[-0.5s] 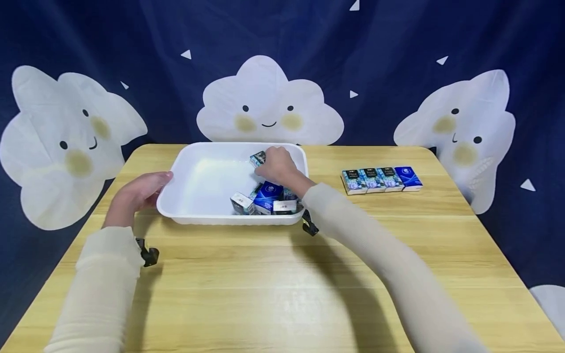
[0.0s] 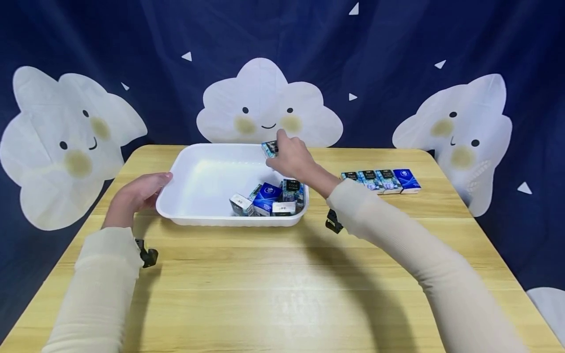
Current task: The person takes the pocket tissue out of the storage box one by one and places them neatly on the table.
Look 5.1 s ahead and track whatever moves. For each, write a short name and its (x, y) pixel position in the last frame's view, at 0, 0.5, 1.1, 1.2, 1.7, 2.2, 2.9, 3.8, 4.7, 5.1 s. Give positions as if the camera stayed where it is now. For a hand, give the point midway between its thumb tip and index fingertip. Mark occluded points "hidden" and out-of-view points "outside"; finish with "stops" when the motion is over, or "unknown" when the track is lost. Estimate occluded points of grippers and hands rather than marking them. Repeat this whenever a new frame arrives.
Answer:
teal and black floral tissue pack: (272, 150) (301, 148) (323, 170) (326, 173) (335, 183) stops
right hand: (272, 153) (297, 147) (321, 169) (323, 172) (330, 179) (330, 180) (329, 183) (328, 184) (331, 177) (324, 171)

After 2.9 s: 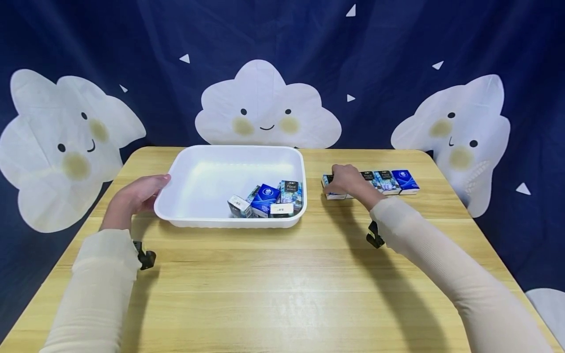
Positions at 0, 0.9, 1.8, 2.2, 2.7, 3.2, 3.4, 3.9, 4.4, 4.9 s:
right hand: (327, 185) (327, 185) (329, 178) (322, 173) (301, 169) (285, 180) (278, 191) (276, 206) (282, 205) (284, 205)

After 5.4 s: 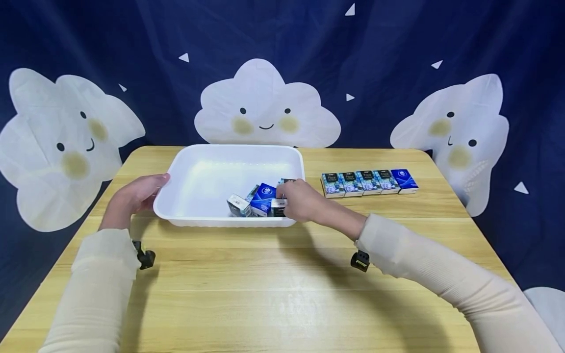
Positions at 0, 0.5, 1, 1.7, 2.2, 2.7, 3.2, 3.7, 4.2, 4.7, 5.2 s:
teal and black floral tissue pack: (280, 208) (281, 201) (286, 192) (303, 181) (308, 178) (315, 177) (322, 182) (327, 205) (333, 220) stops
right hand: (282, 203) (282, 195) (288, 186) (304, 175) (313, 171) (320, 170) (324, 175) (328, 196) (335, 210) (337, 213) (331, 222)

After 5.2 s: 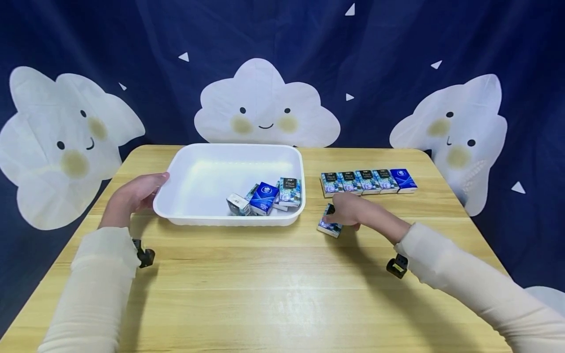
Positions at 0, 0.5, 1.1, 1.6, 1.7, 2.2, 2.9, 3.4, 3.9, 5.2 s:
teal and black floral tissue pack: (331, 221) (324, 214) (326, 211) (326, 209) stops
right hand: (330, 221) (323, 213) (325, 209) (326, 206) (326, 206) (326, 205) (324, 197) (295, 181) (257, 186) (244, 207)

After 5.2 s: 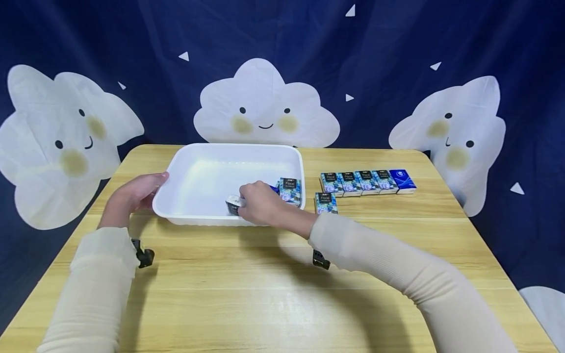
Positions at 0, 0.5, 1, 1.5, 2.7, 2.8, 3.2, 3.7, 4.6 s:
teal and black floral tissue pack: (236, 205) (238, 201) (249, 196) (283, 175) (354, 203) (355, 205) (355, 213) (354, 214) (350, 212)
right hand: (244, 207) (245, 197) (255, 190) (285, 166) (352, 188) (353, 191) (353, 196) (353, 202) (337, 200)

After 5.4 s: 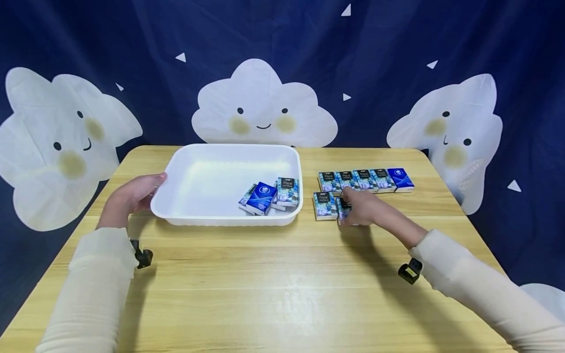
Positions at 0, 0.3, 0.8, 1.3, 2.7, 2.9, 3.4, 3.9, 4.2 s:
right hand: (341, 214) (340, 210) (340, 208) (340, 207) (292, 180) (280, 181) (260, 188) (254, 201) (250, 207)

